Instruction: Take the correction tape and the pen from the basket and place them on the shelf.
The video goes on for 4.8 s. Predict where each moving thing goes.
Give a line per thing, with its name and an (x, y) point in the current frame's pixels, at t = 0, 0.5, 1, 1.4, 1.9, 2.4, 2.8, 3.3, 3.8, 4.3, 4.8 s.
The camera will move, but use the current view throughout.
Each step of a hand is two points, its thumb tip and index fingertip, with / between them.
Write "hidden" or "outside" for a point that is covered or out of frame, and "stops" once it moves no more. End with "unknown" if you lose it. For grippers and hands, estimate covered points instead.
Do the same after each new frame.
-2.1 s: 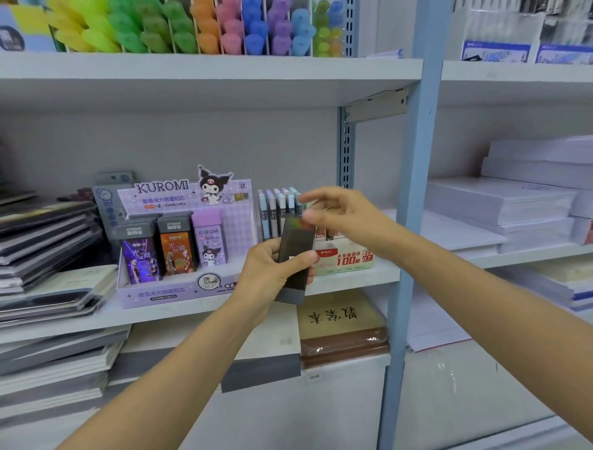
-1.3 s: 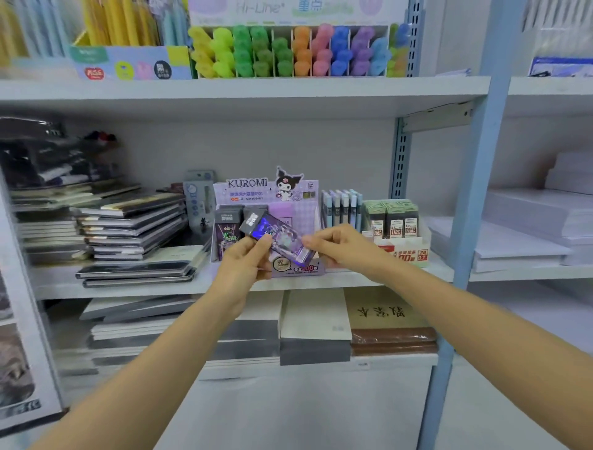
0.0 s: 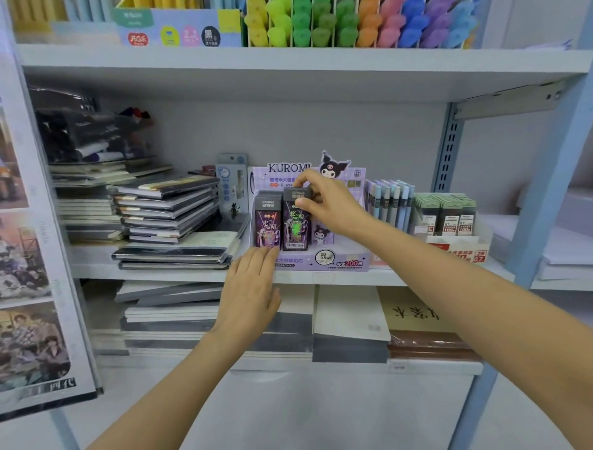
black holographic case: hidden hidden outside outside outside outside outside outside outside outside (300, 317)
green-capped case with white label: hidden hidden outside outside outside outside outside outside outside (284, 440) (310, 297)
green-capped case with white label: hidden hidden hidden hidden hidden hidden hidden hidden outside (314, 432) (388, 261)
purple and blue pen: hidden hidden hidden hidden hidden hidden outside outside outside (333, 379) (413, 223)
left hand: (271, 290)/(275, 251) (273, 288)/(276, 250) (288, 426)/(300, 409) outside outside outside outside outside outside (304, 446)/(297, 444) (326, 286)/(330, 288)
right hand: (298, 200)/(296, 192) (296, 217)/(296, 199) (315, 417)/(314, 423) outside outside outside outside outside outside (316, 404)/(317, 402) (392, 235)/(390, 232)

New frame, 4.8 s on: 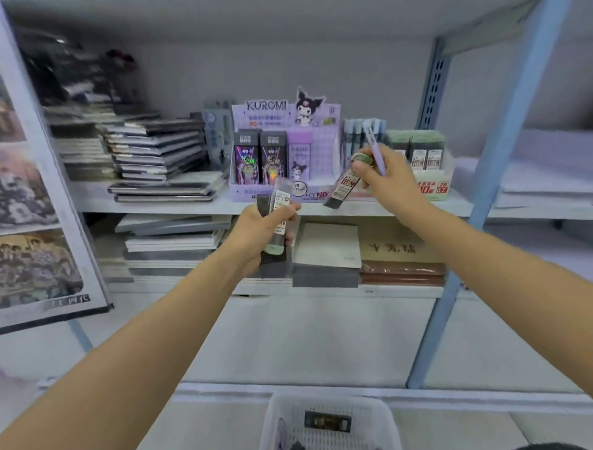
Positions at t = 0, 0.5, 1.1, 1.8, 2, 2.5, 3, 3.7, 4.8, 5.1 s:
black holographic case: (267, 227) (328, 202) (355, 185) (362, 187) (363, 189) (353, 182) (333, 192) (320, 187) (341, 192) (340, 194)
green-capped case with white label: (279, 215) (340, 183) (371, 168) (379, 172) (380, 174) (356, 159) (346, 176) (369, 171) (426, 137) (412, 158)
green-capped case with white label: (347, 182) (406, 176) (459, 126) (448, 146) (442, 154) (444, 149) stops
purple and blue pen: (374, 149) (430, 141) (493, 90) (464, 115) (460, 120) (409, 167) (392, 210) (364, 203) (383, 207) (381, 210)
left hand: (293, 206)/(298, 209) (353, 174)/(357, 176) (384, 162)/(378, 164) (392, 167)/(386, 167) (394, 170)/(388, 171) (373, 147)/(360, 158) (367, 176)/(361, 184) (340, 163)/(340, 167) (362, 168)/(362, 175) (359, 170)/(361, 177)
right hand: (355, 161)/(355, 160) (423, 149)/(419, 151) (471, 103)/(470, 105) (450, 126)/(446, 126) (444, 139)/(444, 133) (401, 162)/(387, 174) (362, 154)/(353, 142) (369, 177)/(364, 170) (434, 122)/(432, 116) (410, 150)/(411, 138)

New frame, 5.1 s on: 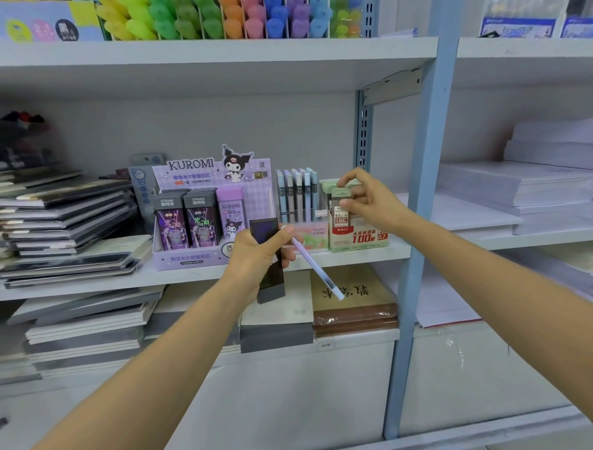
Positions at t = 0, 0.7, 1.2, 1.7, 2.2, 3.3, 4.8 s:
black holographic case: (268, 260) (250, 258) (256, 276) (247, 260) (244, 260) (236, 236) (264, 195)
purple and blue pen: (317, 268) (302, 225) (304, 217) (309, 175) (289, 193) hidden hidden
left hand: (289, 229)/(292, 236) (260, 221)/(262, 225) (277, 240)/(282, 251) (256, 227)/(259, 229) (253, 229)/(254, 228) (199, 217)/(214, 231) (206, 282)/(210, 245)
right hand: (340, 201)/(340, 190) (328, 230)/(322, 221) (321, 184)/(310, 183) (323, 144)/(318, 147) (288, 173)/(286, 170) (259, 237)/(250, 227) (269, 186)/(268, 172)

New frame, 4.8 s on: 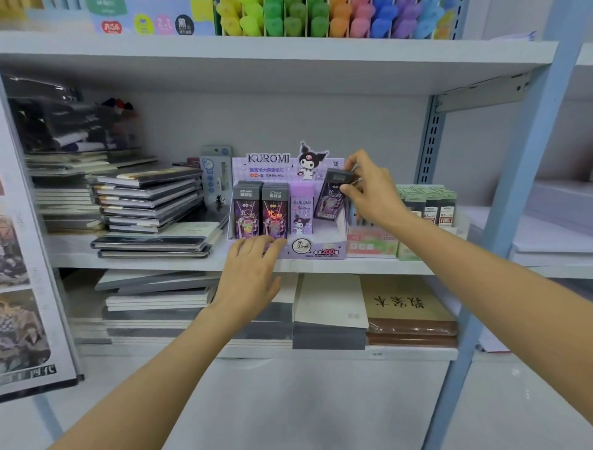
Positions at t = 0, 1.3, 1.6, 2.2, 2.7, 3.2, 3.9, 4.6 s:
left hand: (275, 275)/(281, 239) (278, 302)/(283, 257) (273, 422)/(285, 400) outside outside outside outside outside
right hand: (344, 186)/(347, 172) (318, 228)/(308, 221) (298, 373)/(291, 372) outside outside outside outside outside

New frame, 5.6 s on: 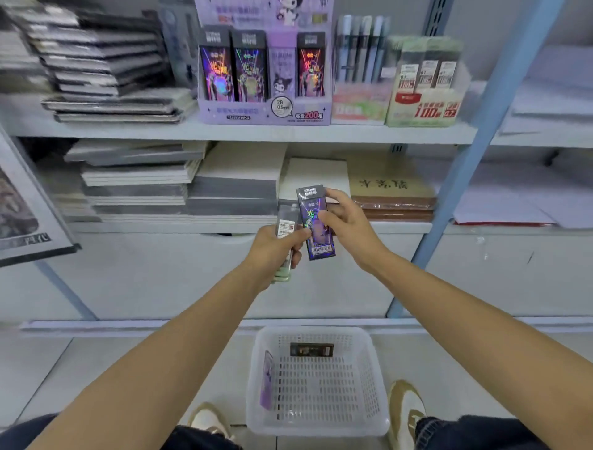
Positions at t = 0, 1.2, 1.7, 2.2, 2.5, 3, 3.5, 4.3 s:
black holographic case: (316, 223) (306, 52) (308, 54) (311, 62) (316, 53) stops
green-capped case with white label: (285, 239) (257, 97) (256, 99) (257, 96) (264, 85) (317, 75) (462, 28) (455, 45)
green-capped case with white label: hidden (247, 113) (246, 115) (246, 111) (249, 103) (270, 91) (362, 79) (363, 92)
grey pen with white cap: hidden (247, 101) (247, 101) (246, 98) (249, 87) (268, 80) (358, 89) (360, 112)
left hand: (308, 232)/(302, 237) (263, 81)/(266, 99) (262, 85)/(266, 100) (264, 85)/(267, 98) (274, 75)/(273, 81) (304, 72)/(301, 71) (375, 57)/(383, 63) (376, 89)/(383, 80)
right hand: (319, 211)/(316, 194) (310, 45)/(308, 24) (308, 31)/(305, 12) (315, 40)/(315, 21) (279, 43)/(275, 28) (327, 71)/(320, 53) outside (470, 20)/(476, 3)

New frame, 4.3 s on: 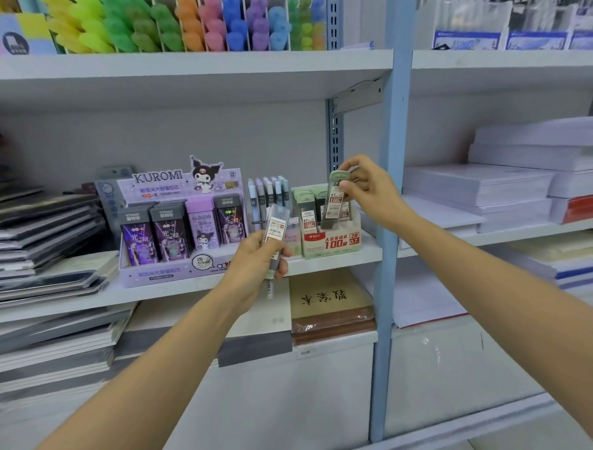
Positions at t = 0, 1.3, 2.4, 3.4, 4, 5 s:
green-capped case with white label: (335, 199) (325, 209) (325, 209) (325, 209) hidden hidden
green-capped case with white label: (274, 239) (280, 238) (315, 217) (309, 219) (309, 219) hidden
grey pen with white cap: (271, 260) (245, 247) (270, 232) (294, 176) (267, 197) (261, 208)
left hand: (281, 240)/(286, 232) (270, 235)/(270, 236) (269, 241)/(279, 245) (244, 244)/(247, 216) (243, 249)/(252, 216) (242, 251)/(251, 216)
right hand: (341, 182)/(341, 173) (303, 244)/(298, 241) (322, 192)/(315, 189) (312, 152)/(313, 150) (265, 176)/(271, 175) (258, 193)/(259, 187)

